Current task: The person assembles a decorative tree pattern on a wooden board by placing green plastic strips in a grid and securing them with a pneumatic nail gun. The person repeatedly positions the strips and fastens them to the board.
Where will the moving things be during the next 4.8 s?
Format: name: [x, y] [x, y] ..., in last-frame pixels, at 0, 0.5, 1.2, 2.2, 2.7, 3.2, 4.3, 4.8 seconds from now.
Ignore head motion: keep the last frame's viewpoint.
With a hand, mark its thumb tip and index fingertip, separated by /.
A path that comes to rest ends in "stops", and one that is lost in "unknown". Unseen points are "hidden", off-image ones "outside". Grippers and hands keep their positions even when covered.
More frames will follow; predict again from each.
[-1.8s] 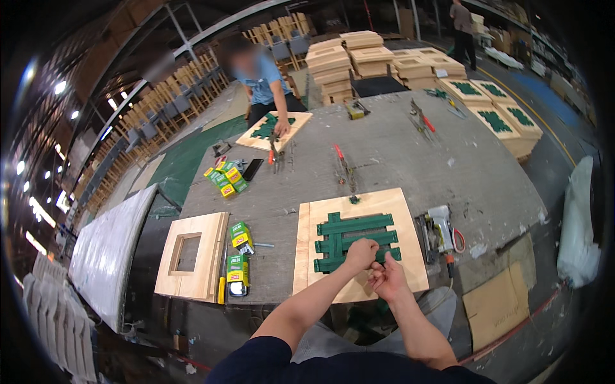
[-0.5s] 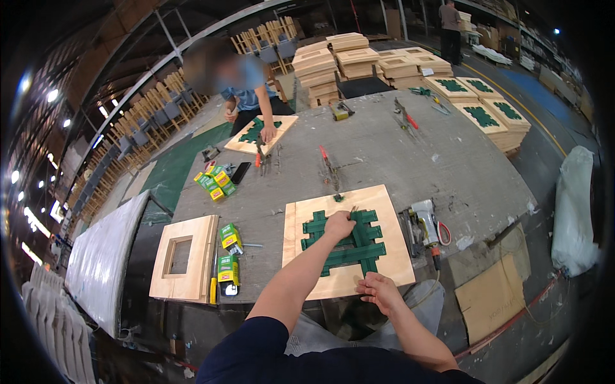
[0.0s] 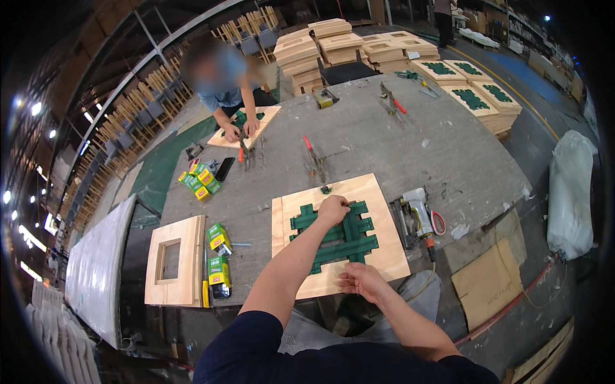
green webbing strap: [355, 246] [353, 254] [351, 233] [352, 235] [355, 245] [356, 251] stops
left hand: [350, 210]/[347, 204] [350, 207]/[347, 206] [338, 188]/[339, 188] [340, 197]/[337, 194] [343, 201]/[341, 201] [341, 200]/[338, 199] [338, 201]/[337, 197] [349, 216]/[347, 201]
right hand: [349, 262]/[345, 264] [359, 205]/[350, 211] [338, 257]/[339, 251] [342, 262]/[342, 256] [352, 251]/[351, 247] [350, 204]/[350, 198] [351, 197]/[352, 197] [351, 193]/[352, 193]

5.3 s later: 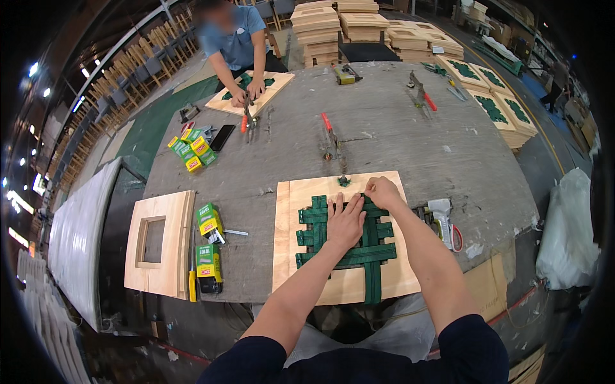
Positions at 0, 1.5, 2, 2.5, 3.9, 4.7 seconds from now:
green webbing strap: [372, 257] [376, 256] [376, 264] [376, 263] [373, 257] [366, 277]
silver pneumatic nail gun: [440, 220] [425, 216] [387, 202] [383, 201] [392, 203] [440, 219]
left hand: [365, 212]/[363, 195] [368, 212]/[366, 194] [367, 212]/[365, 194] [366, 213]/[364, 198] [354, 210]/[356, 201] [371, 303]/[370, 292]
right hand: [367, 193]/[368, 190] [416, 191]/[420, 195] [370, 189]/[375, 190] [367, 192]/[372, 191] [376, 192]/[381, 194] [439, 249]/[442, 243]

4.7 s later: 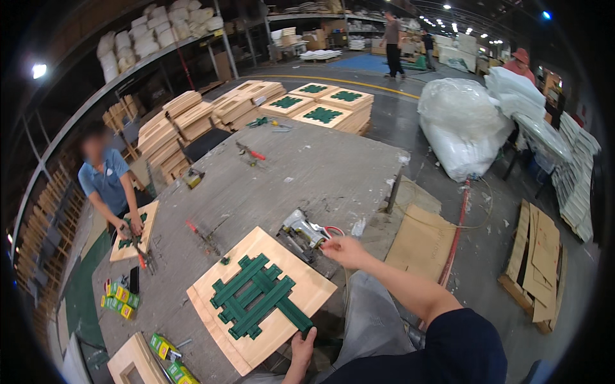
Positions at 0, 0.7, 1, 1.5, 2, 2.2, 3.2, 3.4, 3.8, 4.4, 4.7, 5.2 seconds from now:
green webbing strap: [293, 313] [308, 320] [296, 309] [306, 317] [311, 320] [312, 322] [310, 320] [305, 308] [301, 310] [295, 312] [297, 311] [299, 306]
left hand: [313, 327]/[309, 320] [349, 342]/[361, 347] [311, 343]/[302, 334] [304, 326]/[298, 299] [301, 325]/[303, 303] [301, 326]/[304, 304] [303, 327]/[305, 306] [320, 339]/[319, 323] [315, 316]/[317, 311] [313, 316]/[307, 306] [310, 318]/[299, 304] [314, 316]/[302, 306]
right hand: [323, 253]/[324, 247] [296, 306]/[293, 319] [300, 310]/[301, 321] [310, 321]/[313, 332] [316, 327]/[319, 338] [318, 327]/[321, 337] [319, 329]/[326, 338] [314, 325]/[321, 332] [314, 328]/[318, 330] [303, 255]/[306, 253] [301, 235]/[309, 229] [302, 227]/[305, 212]

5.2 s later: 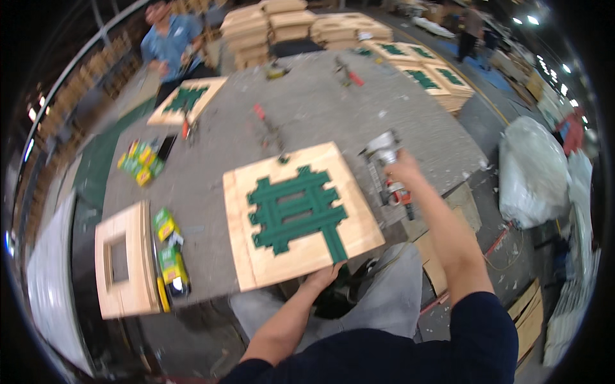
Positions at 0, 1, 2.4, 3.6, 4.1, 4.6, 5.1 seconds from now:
green webbing strap: [334, 244] [346, 245] [343, 251] [322, 255] [331, 237] [333, 243] [323, 249]
silver pneumatic nail gun: [386, 165] [361, 252] [376, 259] [350, 254] [375, 230] [375, 200] [375, 200]
left hand: [343, 261]/[337, 244] [353, 261]/[350, 251] [352, 272]/[353, 276] [328, 207]/[338, 215] [329, 225]/[326, 230] [338, 244]/[330, 241] [324, 236]/[324, 238]
right hand: [385, 170]/[393, 158] [350, 250]/[352, 251] [363, 248]/[367, 245] [336, 251]/[341, 246] [370, 214]/[372, 218] [384, 186]/[392, 187] [397, 199]/[399, 183]

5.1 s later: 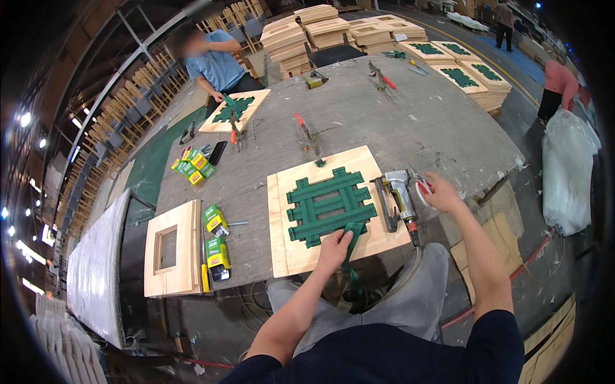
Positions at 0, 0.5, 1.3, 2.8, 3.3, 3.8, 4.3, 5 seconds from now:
green webbing strap: [350, 244] [347, 249] [340, 250] [341, 242] [344, 237] [329, 214] [324, 217] [333, 221]
red and white scissors: [421, 186] [388, 230] [380, 236] [432, 190] stops
left hand: [351, 231]/[352, 234] [350, 212]/[356, 219] [341, 215]/[348, 223] [324, 207]/[325, 199] [330, 208]/[325, 205] [327, 199]/[324, 199] [311, 183]/[313, 187] [320, 182]/[320, 186]
right hand: [424, 195]/[427, 180] [398, 240]/[394, 220] [386, 242]/[381, 226] [348, 271]/[348, 270] [359, 264]/[366, 249] [333, 205]/[327, 211] [323, 222]/[317, 226] [334, 236]/[332, 238]

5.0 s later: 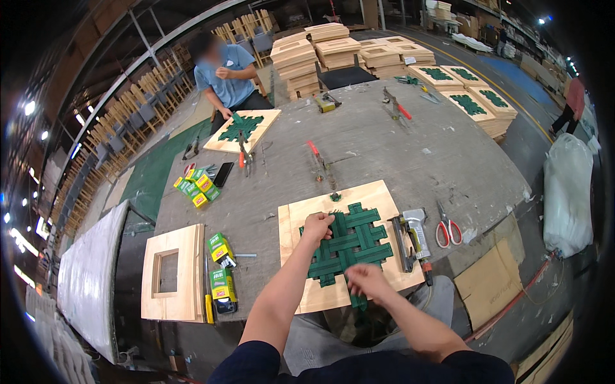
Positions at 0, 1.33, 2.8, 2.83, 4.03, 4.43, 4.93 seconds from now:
green webbing strap: [346, 255] [353, 263] [351, 265] [353, 266] [359, 268] stops
silver pneumatic nail gun: [414, 235] [414, 235] [407, 224] [405, 223] [353, 213] stops
left hand: [334, 215]/[334, 219] [333, 225]/[332, 216] [337, 224]/[331, 210] stops
right hand: [348, 273]/[345, 275] [344, 211]/[345, 211] [398, 221]/[401, 217] [395, 217]/[399, 215] [339, 205]/[345, 204] [333, 206]/[340, 206] [335, 210]/[341, 208]

